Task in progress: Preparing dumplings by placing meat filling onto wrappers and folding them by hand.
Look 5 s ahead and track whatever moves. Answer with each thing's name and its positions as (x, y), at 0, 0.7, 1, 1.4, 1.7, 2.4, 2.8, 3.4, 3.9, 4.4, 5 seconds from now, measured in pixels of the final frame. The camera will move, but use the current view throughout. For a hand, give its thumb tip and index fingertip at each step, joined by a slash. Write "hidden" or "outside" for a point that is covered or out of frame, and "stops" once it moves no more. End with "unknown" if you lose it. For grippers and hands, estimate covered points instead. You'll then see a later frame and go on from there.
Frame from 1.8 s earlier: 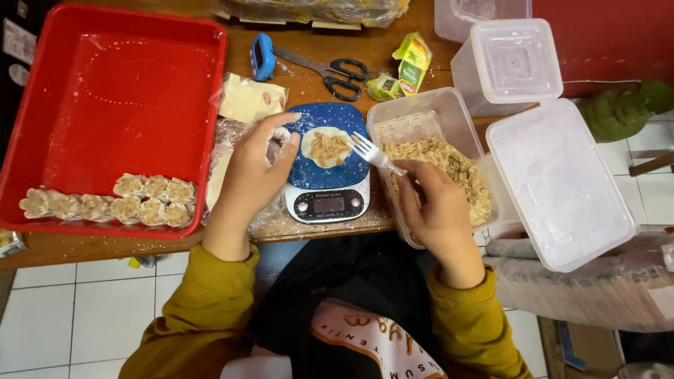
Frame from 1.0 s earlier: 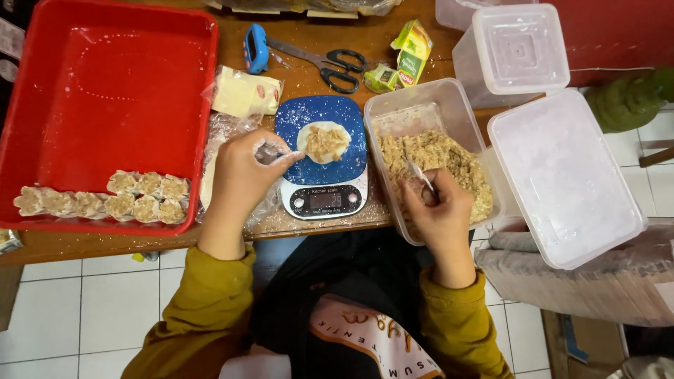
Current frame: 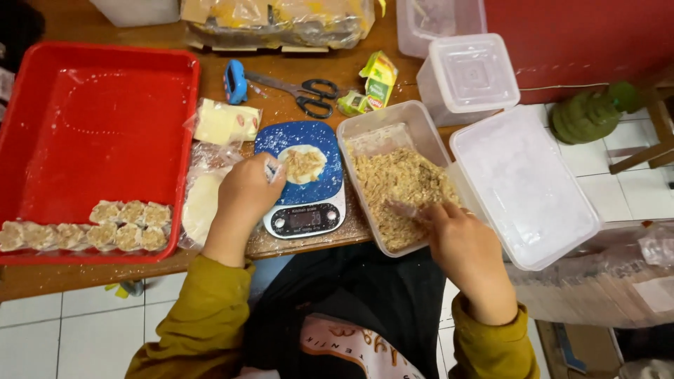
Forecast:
metal fork: (419, 215) (437, 223) (446, 228) (460, 235) stops
open-topped dumpling with meat filling: (301, 164) (402, 176) (413, 173) (412, 188) (409, 185) (403, 189) (404, 184) (395, 204) (390, 205) (387, 213) (386, 217)
left hand: (288, 173)/(277, 175) (409, 176)/(400, 125) (396, 190)/(396, 155) (423, 220)/(422, 157) (426, 223)/(428, 154) (431, 218)/(430, 147) (434, 223)/(428, 143) (429, 248)/(438, 158) (416, 238)/(432, 161) (423, 253)/(449, 182) (421, 253)/(444, 200)
right hand: (431, 231)/(430, 219) (431, 170)/(406, 151) (459, 163)/(430, 132) (434, 193)/(434, 172) (432, 201)/(432, 196) (419, 212)/(418, 211) (420, 214)/(425, 201) (408, 223)/(409, 218) (407, 223)/(413, 206) (405, 229)/(405, 218) (398, 231)/(398, 215)

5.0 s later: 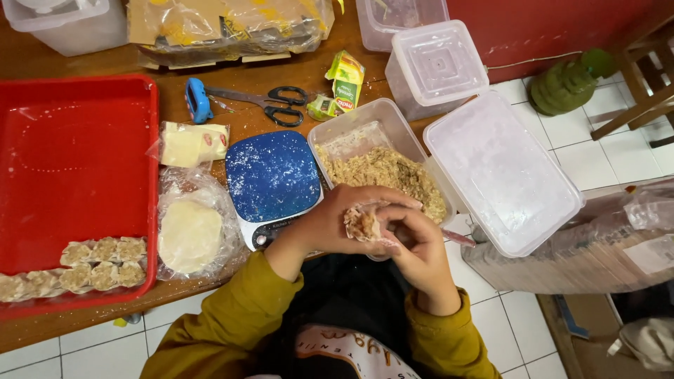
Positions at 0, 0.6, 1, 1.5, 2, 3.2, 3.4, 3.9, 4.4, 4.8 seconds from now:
metal fork: (437, 230) (413, 215) (411, 215) (393, 211) (372, 191) (399, 201) (398, 204) (400, 201) hidden hidden
open-topped dumpling with meat filling: (361, 223) (348, 194) (340, 190) (346, 201) (332, 183) (283, 175) (271, 183) (271, 183) (271, 183) (267, 178)
left hand: (398, 257)/(416, 200) (388, 222)/(393, 180) (388, 198)/(375, 193) (379, 213)/(362, 205) (370, 201)/(352, 185) (311, 184)/(290, 174) (295, 166)/(280, 152) (262, 163)/(253, 170) (236, 187)/(232, 186) (217, 207)/(209, 185)
right hand: (377, 235)/(375, 217) (400, 216)/(407, 200) (426, 220)/(424, 216) (418, 222)/(404, 212) (395, 207)/(383, 191) (410, 210)/(407, 205) (411, 215)/(407, 206) (416, 218)/(414, 211) (312, 178)/(302, 172) (280, 188)/(262, 181)

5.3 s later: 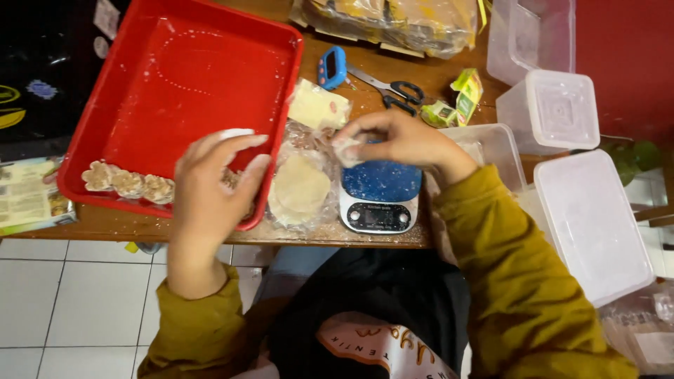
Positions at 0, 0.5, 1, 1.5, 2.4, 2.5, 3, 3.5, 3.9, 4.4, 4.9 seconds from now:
open-topped dumpling with meat filling: (349, 151) (201, 138) (174, 149) (173, 159) (171, 176) stops
round wrapper with meat filling (dumpling): hidden hidden hidden hidden hidden hidden (310, 184) (355, 174) (447, 169) (491, 190) (481, 186)
round white dumpling wrapper: hidden hidden hidden hidden hidden hidden (303, 183) (345, 173) (424, 170) (453, 180) (295, 155)
left hand: (265, 161)/(264, 141) (155, 165)/(138, 150) (150, 161)/(135, 151) (149, 158)/(136, 149) (316, 174)/(313, 156) (315, 179)/(314, 164) (302, 178)/(301, 170) (348, 190)/(339, 158) (432, 195)/(434, 167) (457, 171)/(482, 162) (313, 173)/(314, 148)
right hand: (348, 157)/(336, 142) (198, 156)/(190, 135) (178, 163)/(167, 148) (163, 186)/(159, 180) (299, 215)/(306, 187) (301, 222)/(305, 194) (313, 222)/(310, 212) (364, 167)/(357, 168) (435, 186)/(437, 182) (516, 205)/(512, 209) (522, 192)/(502, 170)

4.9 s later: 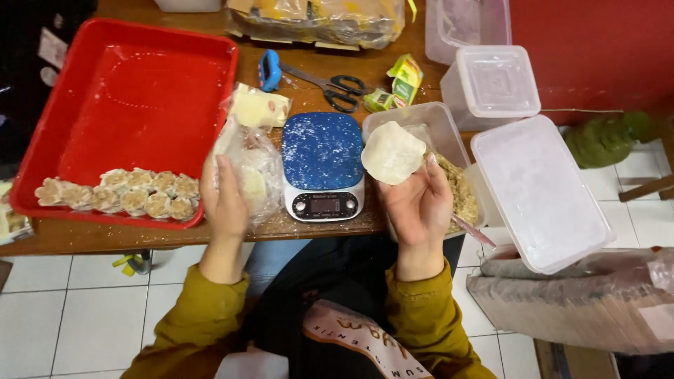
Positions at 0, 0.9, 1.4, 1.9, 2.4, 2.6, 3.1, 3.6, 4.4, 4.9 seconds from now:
metal fork: (463, 225) (441, 208) (461, 183) (442, 184) (431, 203) (439, 206) (449, 188) (435, 181) (409, 172) (405, 158)
round wrapper with meat filling (dumpling): (393, 153) (384, 168) (374, 158) (367, 164) (369, 166) (367, 163) (398, 168) (385, 162) (354, 162) (335, 153)
round white dumpling wrapper: (224, 147) (242, 165) stops
left hand: (224, 156)/(229, 135) (365, 147)/(389, 144) (356, 133)/(378, 128) (350, 142)/(368, 137) (353, 148)/(366, 141) (351, 147)/(364, 137) (380, 142)/(409, 144) (362, 137)/(397, 138) (331, 142)/(358, 139) (301, 126)/(300, 105)
right hand: (431, 153)/(409, 134) (463, 225)/(468, 221) (484, 213)/(477, 199) (454, 209)/(447, 192) (440, 217)/(429, 203) (444, 214)/(430, 199) (453, 200)/(443, 182) (447, 204)/(433, 192) (429, 194)/(413, 187) (416, 180)/(409, 167)

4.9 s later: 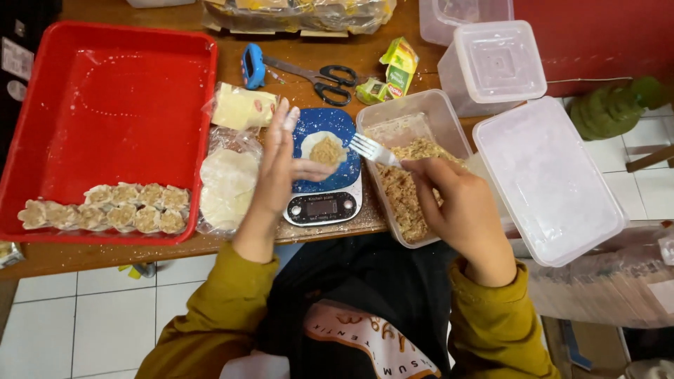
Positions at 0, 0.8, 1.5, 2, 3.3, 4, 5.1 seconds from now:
metal fork: (396, 163) (392, 169) (432, 174) (516, 210) stops
round wrapper with meat filling (dumpling): (323, 152) (323, 152) (288, 124) (418, 147) (406, 188) (404, 186) (402, 199)
left hand: (285, 129)/(284, 104) (304, 153)/(299, 135) (255, 122)/(261, 113) (414, 130)/(398, 89) (430, 217)/(436, 153) (432, 213)/(438, 164) (431, 230)/(449, 179)
right hand: (412, 179)/(403, 165) (415, 181)/(408, 170) (439, 187)/(432, 174) (453, 180)/(444, 139) (423, 205)/(423, 197) (421, 208)/(421, 201) (416, 211)/(416, 201)

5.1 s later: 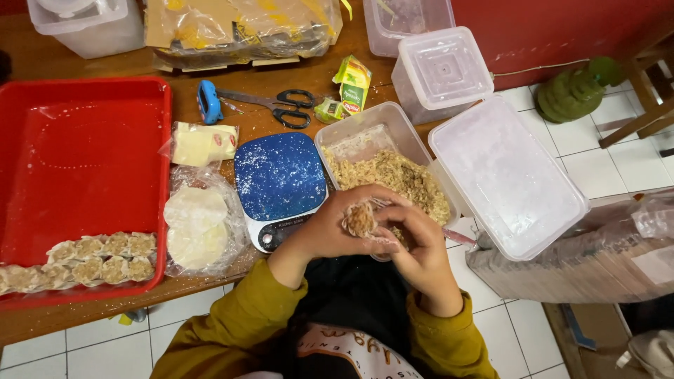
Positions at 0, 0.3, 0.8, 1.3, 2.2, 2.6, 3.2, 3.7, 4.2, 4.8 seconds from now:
metal fork: (438, 228) (438, 228) (438, 228) (405, 220) (399, 212) (402, 208) (393, 213) (425, 203) hidden hidden
round wrapper with meat filling (dumpling): (359, 219) (359, 217) (361, 212) (347, 203) (350, 200) (350, 195) (351, 196) (352, 202) (307, 179) (37, 222)
left hand: (390, 247)/(401, 193) (395, 247)/(405, 191) (388, 241)/(401, 184) (383, 226)/(385, 194) (382, 217)/(368, 200) (374, 211)/(368, 190) (381, 222)/(370, 204) (375, 222)/(368, 206) (264, 151)/(312, 139) outside
right hand: (375, 229)/(375, 218) (377, 229)/(376, 211) (380, 229)/(384, 218) (408, 221)/(420, 212) (427, 229)/(407, 214) (434, 225)/(410, 207) (416, 221)/(406, 220) (450, 213)/(441, 208) (339, 208)/(321, 172) (45, 228)/(20, 224)

